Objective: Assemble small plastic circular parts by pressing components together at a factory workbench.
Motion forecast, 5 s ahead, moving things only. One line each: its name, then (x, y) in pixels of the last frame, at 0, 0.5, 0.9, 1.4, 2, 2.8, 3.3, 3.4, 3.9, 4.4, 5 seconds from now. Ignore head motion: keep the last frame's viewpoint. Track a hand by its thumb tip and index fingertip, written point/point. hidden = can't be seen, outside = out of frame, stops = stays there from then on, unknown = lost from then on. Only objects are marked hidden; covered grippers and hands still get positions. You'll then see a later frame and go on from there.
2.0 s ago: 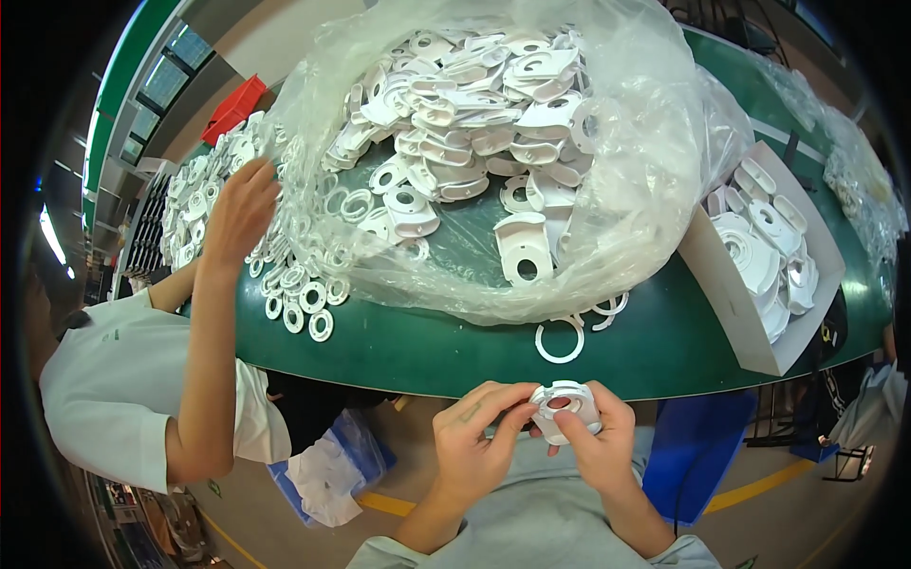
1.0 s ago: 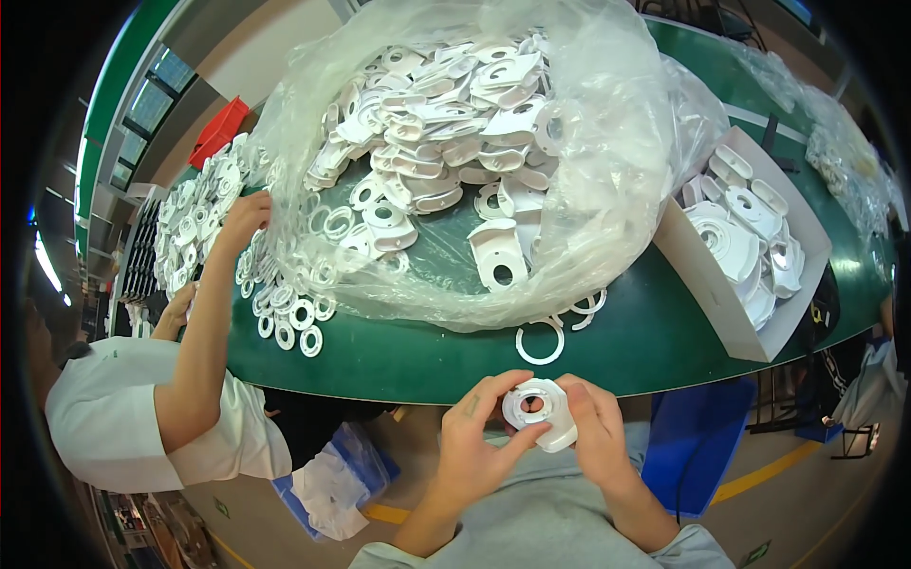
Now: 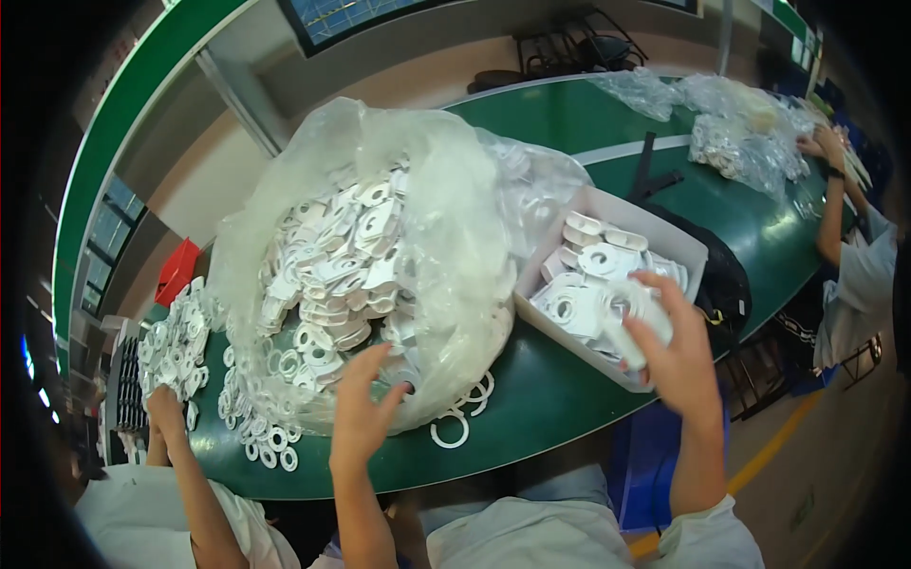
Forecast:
white plastic housing: (633, 321) (579, 255) stops
white plastic housing: (399, 382) (390, 406) (430, 458) (429, 464) (494, 466) (475, 462) (469, 469) (469, 471) (468, 474) (465, 479) (473, 478)
white C-shaped clip ring: (450, 428) (450, 428) (450, 428) (450, 428) (450, 428) (399, 442) (445, 465) (445, 466) (449, 464) (451, 469) (462, 469)
small white plastic washer: hidden (287, 453) (287, 453) (401, 456) (483, 456) (462, 451) (452, 460) (450, 462) (455, 464) (452, 470) hidden
left hand: (393, 379)/(386, 350) (391, 442)/(379, 431) (314, 471)/(303, 467) (406, 484)/(403, 467) (444, 464)/(445, 446) (391, 421)/(404, 417) (441, 450)/(441, 437) (444, 451)/(444, 436) (438, 455)/(437, 438) (428, 474)/(431, 459) (444, 481)/(439, 462)
right hand: (630, 322)/(629, 283) (479, 430)/(459, 421) (431, 468)/(417, 445) (431, 481)/(416, 447) (497, 464)/(484, 449) (472, 480)/(461, 445) (467, 493)/(451, 451) (467, 494)/(450, 453) (467, 481)/(454, 454) (467, 485)/(454, 463) (468, 479)/(462, 470)

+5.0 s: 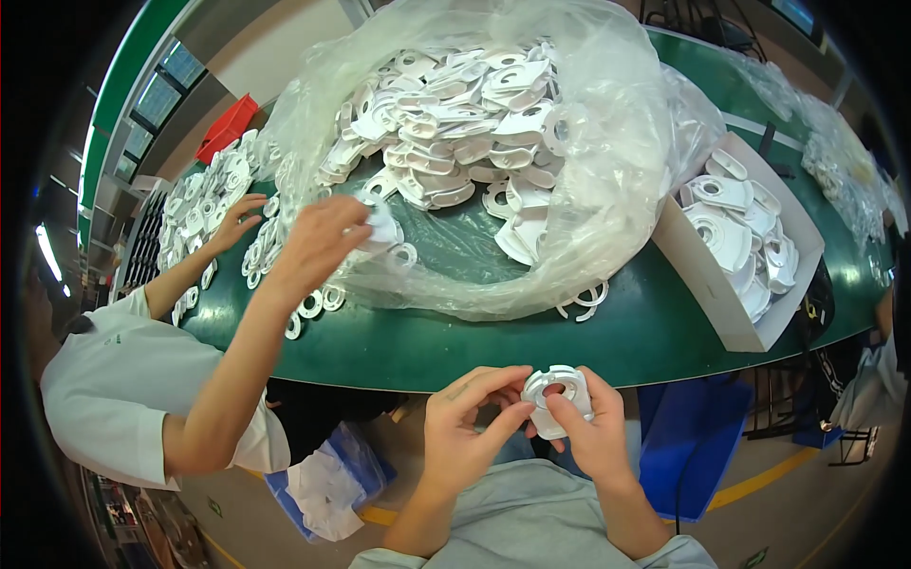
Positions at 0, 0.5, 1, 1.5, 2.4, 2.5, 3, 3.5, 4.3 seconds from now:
white plastic housing: (558, 400) (558, 401) (557, 400) (554, 403) (545, 409) (551, 409) (577, 406) (577, 408) (557, 411)
left hand: (524, 397)/(527, 370) (526, 391)/(526, 378) (524, 391)/(525, 379) (519, 391)/(521, 383) (520, 402)/(532, 377) (525, 405)/(535, 379) (553, 414)/(548, 395) (552, 404)/(548, 389) (541, 410)/(542, 388)
right hand: (549, 400)/(542, 388) (545, 400)/(546, 395) (545, 399)/(545, 393) (541, 402)/(542, 399) (544, 406)/(547, 390) (546, 406)/(549, 391) (563, 411)/(562, 404) (560, 411)/(564, 398) (552, 407)/(543, 401)

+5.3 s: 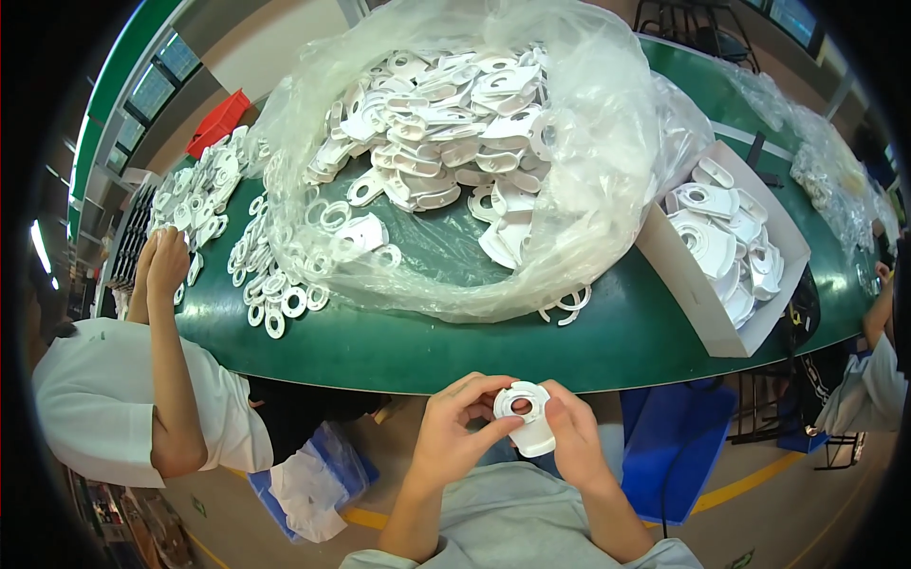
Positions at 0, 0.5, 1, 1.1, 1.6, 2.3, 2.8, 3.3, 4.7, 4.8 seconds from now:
white plastic housing: (528, 417) (643, 392) (747, 297) stops
white plastic housing: (505, 242) (505, 242) (495, 250) (470, 244) (482, 355) (500, 392) (546, 392) (581, 397) (578, 382) (574, 384)
white C-shaped clip ring: hidden hidden hidden hidden hidden hidden hidden hidden (511, 298) (495, 316)
small white plastic washer: hidden hidden hidden hidden (280, 304) (468, 373) (547, 379) (590, 380) (589, 366) (583, 366)
left hand: (517, 419)/(514, 383) (493, 304)/(484, 291) (473, 235)/(462, 236) (448, 230)/(440, 230) (492, 379)/(475, 345) (452, 398)/(461, 386) (493, 423)/(533, 398) (530, 367)/(549, 351) (492, 281)/(508, 267) (488, 293)/(503, 279)
right hand: (555, 393)/(521, 404) (664, 376)/(644, 369) (783, 271)/(784, 260) (790, 272)/(789, 259) (505, 359)/(497, 323) (500, 411)/(501, 351) (536, 414)/(539, 354) (581, 395)/(575, 360) (576, 376)/(565, 348) (574, 380)/(560, 352)

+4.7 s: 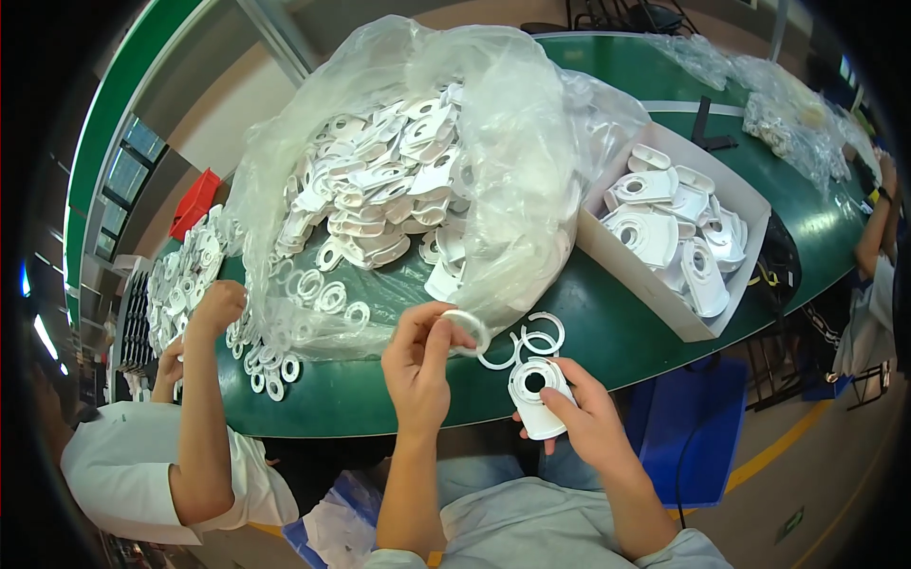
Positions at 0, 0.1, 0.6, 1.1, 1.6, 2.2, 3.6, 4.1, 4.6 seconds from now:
white plastic housing: (541, 397) (537, 401) (514, 416) (521, 417) (524, 418) (526, 418) (506, 421) (644, 351) hidden
white C-shaped clip ring: (464, 333) (452, 352) (501, 399) (511, 397) (521, 402) (521, 405) hidden hidden hidden
small white plastic washer: (535, 383) (530, 384) (498, 402) (504, 401) (498, 411) (497, 412) hidden hidden hidden
left hand: (443, 321)/(455, 305) (442, 332)/(454, 317) (497, 380)/(493, 367) (492, 385)/(493, 367) (491, 416)/(495, 398) (493, 409)/(497, 399) (519, 417)/(495, 385) (489, 389)/(487, 368) (539, 363)/(535, 350)
right hand: (544, 391)/(531, 366) (543, 395)/(528, 370) (534, 390)/(499, 382) (520, 425)/(506, 378) (524, 426)/(519, 384) (525, 413)/(516, 396) (518, 418)/(502, 405) (656, 360)/(667, 314) (673, 283)/(665, 249)

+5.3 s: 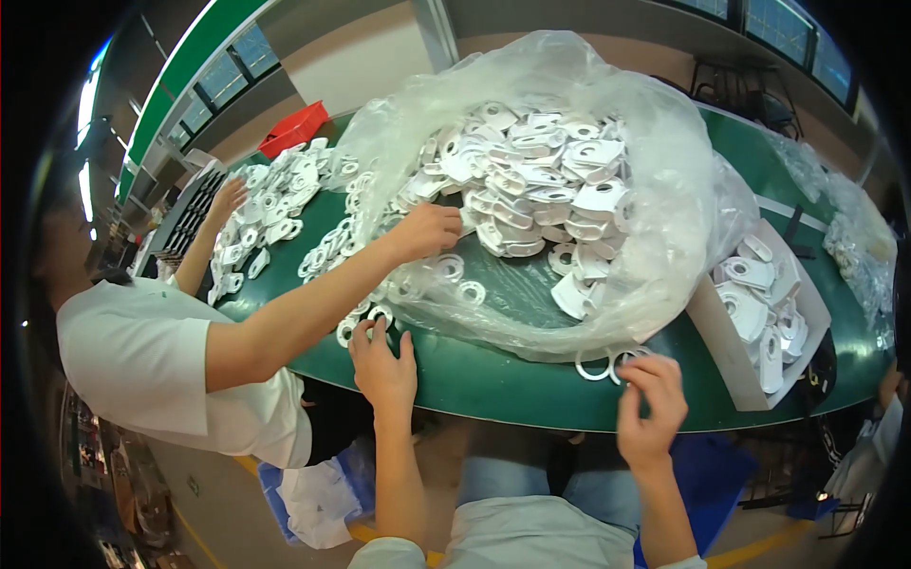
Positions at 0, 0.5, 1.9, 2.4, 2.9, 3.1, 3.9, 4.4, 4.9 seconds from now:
white plastic housing: (574, 294) (558, 288) (569, 368) (565, 371) (592, 409) (604, 419) (650, 424) (640, 421) (625, 428)
white C-shaped clip ring: (595, 361) (595, 361) (595, 361) (595, 361) (595, 361) (595, 361) (634, 354) (615, 363) (616, 403)
small white plastic washer: (380, 317) (406, 339) hidden hidden (594, 393) (608, 404) (668, 406) (658, 405) (650, 412)
left hand: (398, 339)/(378, 323) (413, 351)/(405, 341) (535, 382)/(532, 353) (532, 374)/(535, 349) (571, 390)/(565, 361) (588, 405)/(581, 375) (618, 355)/(618, 348) (603, 345)/(611, 333) (623, 383)/(626, 373)
right hand: (633, 377)/(628, 371) (555, 300)/(568, 300) (608, 355)/(602, 334) (579, 393)/(590, 347) (589, 415)/(579, 390) (608, 416)/(594, 407) (664, 418)/(645, 408) (666, 412)/(634, 402) (653, 414)/(616, 399)

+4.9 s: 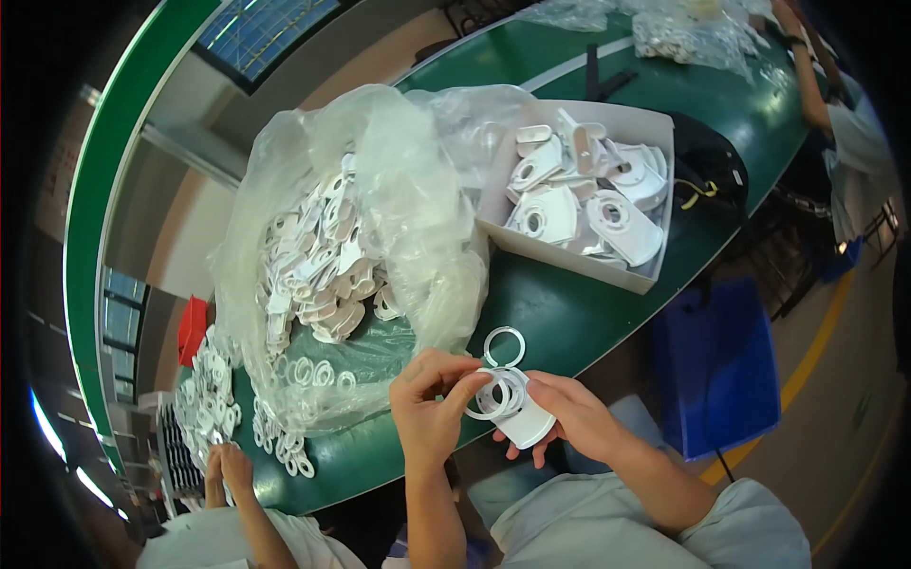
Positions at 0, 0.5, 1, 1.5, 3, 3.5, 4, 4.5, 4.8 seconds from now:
white plastic housing: (517, 408) (518, 410) (531, 411) (537, 409) (520, 440) (522, 425) (511, 431) hidden hidden
white plastic housing: hidden hidden hidden hidden (386, 303) (386, 303) (386, 303) (369, 288) (352, 309)
white C-shaped clip ring: (488, 394) (499, 394) (516, 396) (522, 397) hidden hidden hidden hidden hidden
small white plastic washer: (501, 394) (502, 398) (523, 399) hidden hidden hidden hidden hidden hidden
left hand: (481, 374)/(476, 365) (495, 385)/(490, 364) (493, 414)/(487, 390) (501, 411)/(501, 397) (497, 436)/(488, 423) (519, 435)/(498, 397) (476, 408)/(476, 405) (384, 294)/(366, 277) (346, 324)/(347, 321)
right hand: (531, 380)/(496, 386) (516, 416)/(493, 392) (536, 414)/(514, 395) (531, 410)/(519, 400) (516, 431)/(508, 436) (530, 392)/(514, 420) (512, 426)/(502, 416) (562, 193)/(549, 133) (538, 314)/(520, 311)

